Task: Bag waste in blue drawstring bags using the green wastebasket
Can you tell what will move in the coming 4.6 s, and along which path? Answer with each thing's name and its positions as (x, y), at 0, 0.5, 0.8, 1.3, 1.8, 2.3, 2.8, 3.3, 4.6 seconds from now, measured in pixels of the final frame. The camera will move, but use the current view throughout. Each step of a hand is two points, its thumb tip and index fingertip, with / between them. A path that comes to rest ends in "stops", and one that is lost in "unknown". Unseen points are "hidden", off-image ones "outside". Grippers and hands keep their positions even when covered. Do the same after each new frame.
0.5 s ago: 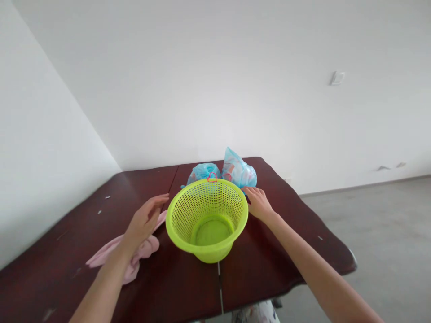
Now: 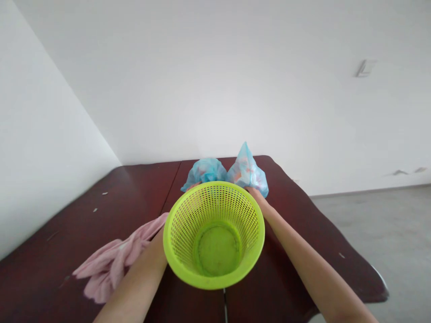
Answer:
blue drawstring bag: (248, 197) (228, 166) (215, 163) (215, 164) (209, 166) (210, 167) (209, 166) (206, 165) (204, 167)
blue drawstring bag: (205, 172) (191, 174) (175, 176) stops

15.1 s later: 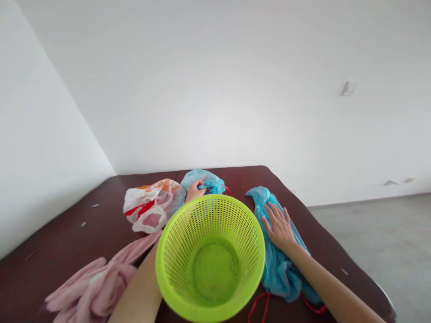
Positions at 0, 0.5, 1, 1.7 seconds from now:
blue drawstring bag: (203, 182) (214, 187) (212, 188) (216, 188)
left hand: (207, 189)/(205, 188) (206, 186)/(209, 182) (196, 182)/(200, 181) (208, 185)/(211, 184)
right hand: (262, 218)/(263, 206) (216, 185)/(219, 183) (227, 179)/(229, 181) (231, 175)/(229, 176)

